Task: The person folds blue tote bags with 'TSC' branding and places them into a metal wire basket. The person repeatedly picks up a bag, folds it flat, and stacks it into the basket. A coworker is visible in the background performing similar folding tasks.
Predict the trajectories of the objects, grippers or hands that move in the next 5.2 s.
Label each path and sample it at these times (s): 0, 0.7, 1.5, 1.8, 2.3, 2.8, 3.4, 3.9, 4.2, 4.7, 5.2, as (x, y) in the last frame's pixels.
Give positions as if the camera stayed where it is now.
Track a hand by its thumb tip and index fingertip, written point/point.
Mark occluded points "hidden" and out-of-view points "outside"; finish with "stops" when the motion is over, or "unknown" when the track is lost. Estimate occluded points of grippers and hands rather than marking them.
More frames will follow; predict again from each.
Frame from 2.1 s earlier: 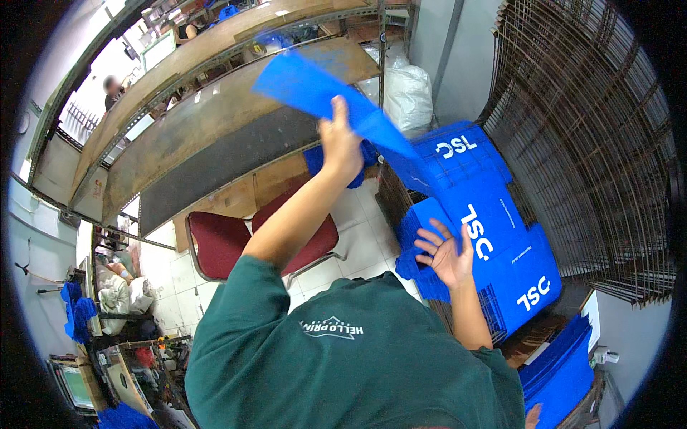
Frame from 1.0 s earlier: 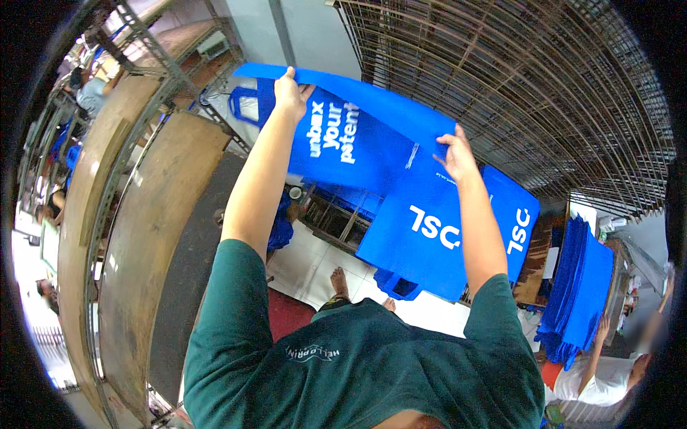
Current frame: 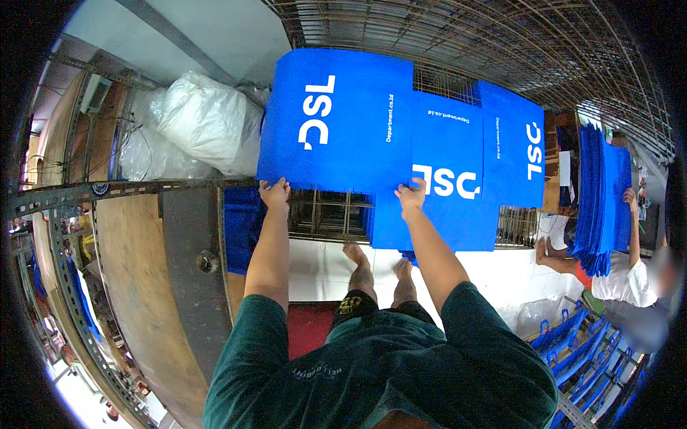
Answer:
round glass ashtray: (208, 261) (208, 261) (205, 259) (206, 258) (270, 258) (314, 242) (299, 219) stops
wire drying rack shelf: (429, 48) (429, 48) (429, 48) (429, 48) (429, 48) (429, 48) (429, 48) (429, 48) (429, 48) outside (428, 149)
left hand: (283, 178)/(267, 180) (285, 183)/(267, 181) (218, 250)/(200, 268) (214, 251)/(199, 270) (293, 256)/(269, 264) (328, 238)/(310, 246) (354, 266)/(352, 261) (342, 277)/(331, 268) (512, 63)/(488, 41) outside (403, 232)/(405, 235)
right hand: (399, 187)/(412, 179) (400, 188)/(410, 187) (440, 281)/(442, 271) (447, 281)/(449, 270) (393, 275)/(401, 275) (403, 257)/(411, 254) (428, 279)/(435, 274) (453, 300)/(457, 293) (466, 303)/(470, 293) (483, 321)/(487, 316) (494, 301)/(497, 293)

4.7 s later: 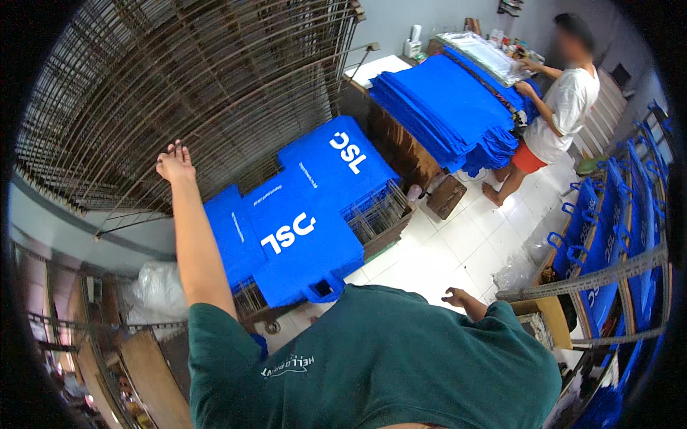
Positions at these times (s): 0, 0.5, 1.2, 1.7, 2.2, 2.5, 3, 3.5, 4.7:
wire drying rack shelf: (204, 134) (287, 223) stops
blue DSL tote bag: hidden hidden hidden hidden hidden hidden (491, 65) (491, 65) (433, 157)
left hand: (163, 153)/(167, 150) (265, 283)/(277, 285) (281, 289)/(285, 292) (280, 340)/(275, 342) (284, 320)/(279, 321) (285, 312)/(281, 313) (310, 301)/(303, 303) (315, 320)/(307, 316) (431, 137)/(424, 129)
right hand: (441, 300)/(447, 293) (415, 279)/(420, 270) (441, 309)/(448, 304) (389, 262)/(393, 252) (414, 279)/(422, 271) (420, 291)/(428, 283) (431, 232)/(433, 227) (497, 132)/(489, 136) (451, 209)/(436, 209)

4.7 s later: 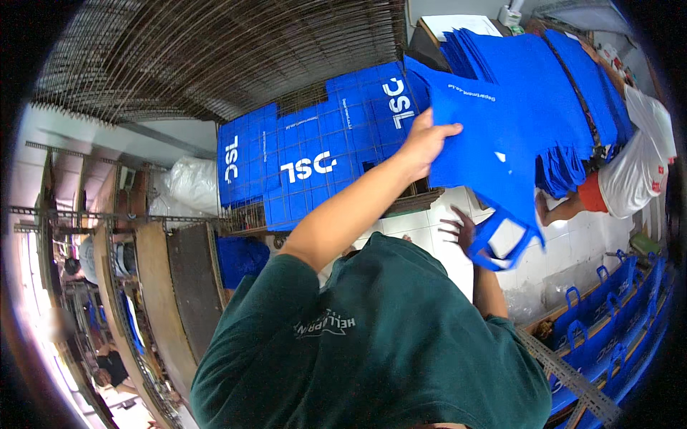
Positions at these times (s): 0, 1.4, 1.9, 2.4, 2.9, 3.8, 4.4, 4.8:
blue DSL tote bag: (483, 145) (318, 165) (317, 163) (313, 162) stops
left hand: (462, 129)/(462, 113) (274, 219)/(268, 208) (272, 218)/(267, 208) (267, 215)/(265, 204) (271, 218)/(266, 210) stops
right hand: (467, 217)/(455, 206) (377, 195)/(384, 178) (379, 192)/(383, 180) stops

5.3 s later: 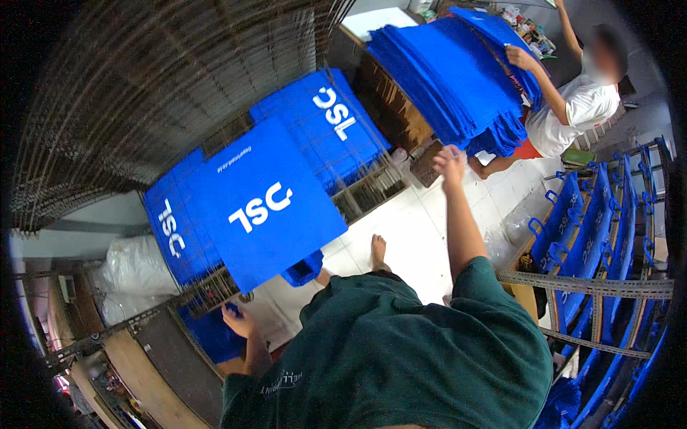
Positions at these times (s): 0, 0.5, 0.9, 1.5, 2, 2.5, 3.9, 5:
blue DSL tote bag: (496, 43) (496, 43) (509, 83) (558, 179) (466, 322) (311, 194) (325, 110) (321, 122)
left hand: (239, 307)/(223, 304) (274, 304)/(265, 299) (314, 266)/(304, 262) (344, 172)/(388, 177) (359, 239)/(372, 220) (216, 207)/(202, 169) (289, 170)/(282, 165) (297, 195)/(287, 196)
right hand: (446, 150)/(448, 147) (507, 129)/(499, 133) (505, 131)/(504, 129) (557, 163)/(549, 143) (573, 242)/(572, 216) (454, 156)/(438, 137) (398, 117)/(398, 103) (403, 129)/(399, 117)

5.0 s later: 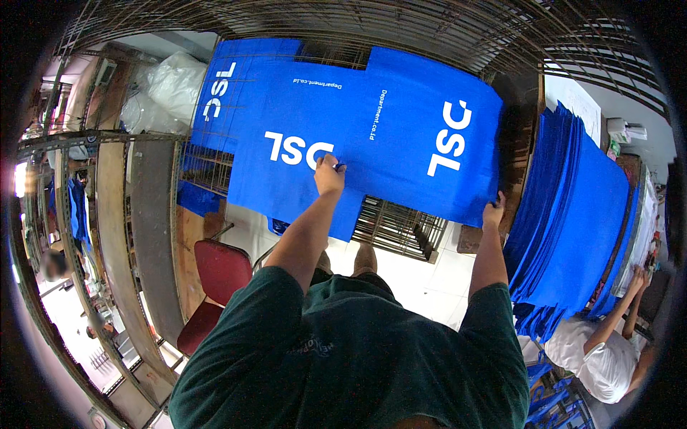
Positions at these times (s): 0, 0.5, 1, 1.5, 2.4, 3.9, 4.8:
blue DSL tote bag: hidden hidden (623, 246) (623, 246) (623, 246) (576, 393) outside
left hand: (344, 168)/(334, 162) (344, 174)/(342, 167) (345, 172)/(340, 171) (343, 174)/(337, 171) (322, 189)/(312, 187) (374, 263)/(372, 254) outside
right hand: (490, 204)/(500, 191) (502, 201)/(512, 192) (495, 199)/(498, 188) (487, 201)/(490, 191) (515, 234)/(524, 228) unknown

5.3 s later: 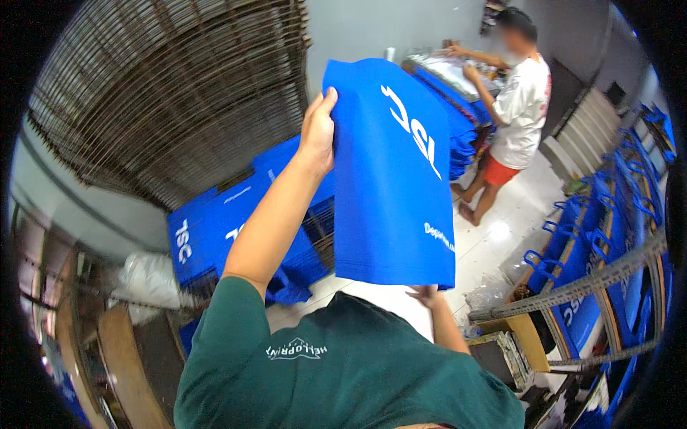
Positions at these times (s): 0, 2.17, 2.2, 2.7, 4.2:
blue DSL tote bag: (392, 172) (186, 235) (188, 236) (190, 237) (196, 202)
left hand: (332, 89)/(349, 89) (179, 285)/(176, 292) (181, 286)/(177, 293) (183, 292)/(177, 298) (163, 108)/(174, 102)
right hand: (435, 265)/(419, 265) (222, 249)/(235, 237) (224, 250)/(235, 239) (242, 258)/(246, 256) (429, 211)/(432, 213)

